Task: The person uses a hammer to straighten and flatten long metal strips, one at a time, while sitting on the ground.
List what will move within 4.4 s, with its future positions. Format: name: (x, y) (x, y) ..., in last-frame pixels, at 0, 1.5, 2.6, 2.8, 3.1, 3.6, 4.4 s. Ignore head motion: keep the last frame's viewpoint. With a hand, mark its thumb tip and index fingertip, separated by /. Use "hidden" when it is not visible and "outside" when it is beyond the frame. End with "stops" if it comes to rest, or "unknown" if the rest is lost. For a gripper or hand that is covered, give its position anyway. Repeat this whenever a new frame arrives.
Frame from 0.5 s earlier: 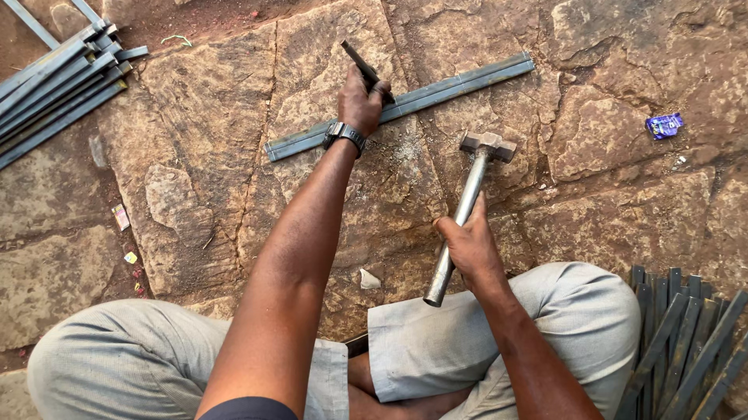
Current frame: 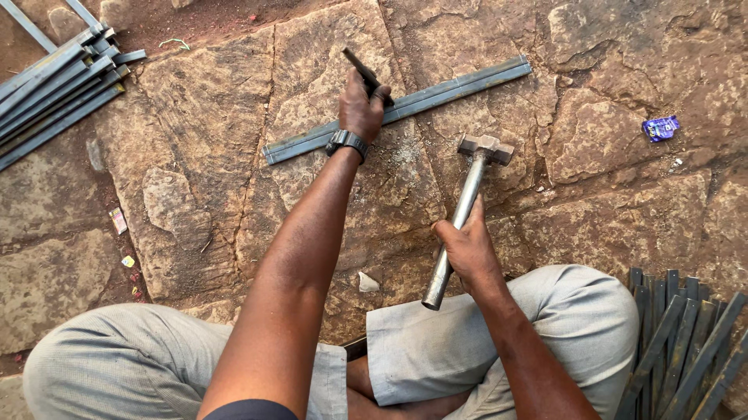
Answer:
steel-handled hammer: (469, 196) (492, 87) (470, 191) (471, 191) (472, 190) (645, 148) (456, 204)
dark metal chisel: (366, 76) (395, 85) (373, 83) (374, 83) (386, 85) (403, 89) (265, 107)
left hand: (382, 88)/(372, 76) (387, 94)/(390, 87) (387, 99)/(381, 80) (387, 100)/(382, 80) (387, 101)/(389, 81) (392, 103)/(398, 90) (256, 134)/(263, 113)
right hand: (440, 228)/(484, 191) (450, 184)/(494, 132) (460, 214)/(480, 187) (460, 213)/(480, 186) (459, 213)/(480, 187) (479, 233)/(530, 175) (436, 234)/(457, 208)

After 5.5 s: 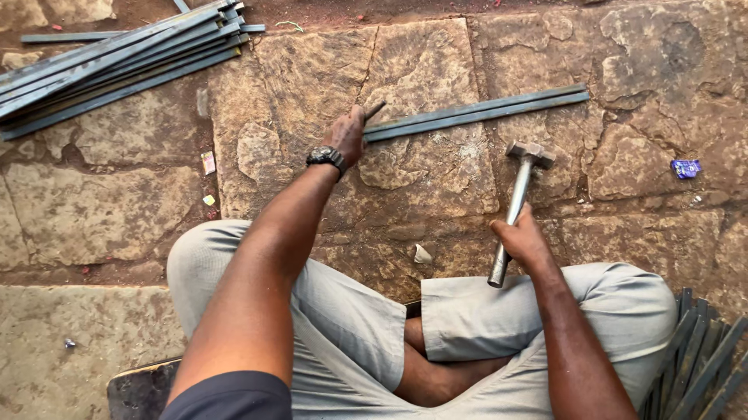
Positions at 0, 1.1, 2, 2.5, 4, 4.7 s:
steel-handled hammer: (518, 195) (518, 193) (523, 191) (528, 191) (468, 208) (466, 204)
dark metal chisel: (369, 113) (355, 99) (355, 107) (366, 104) (358, 91) (368, 95)
left hand: (358, 128)/(359, 123) (364, 116)/(361, 102) (357, 124)/(350, 105) (367, 118)/(366, 103) (365, 112)/(364, 99) (373, 116)/(371, 100)
right hand: (497, 225)/(515, 210) (497, 224)/(520, 206) (503, 224)/(533, 200) (507, 218)/(536, 195) (462, 239)/(477, 205) (460, 237)/(475, 202)

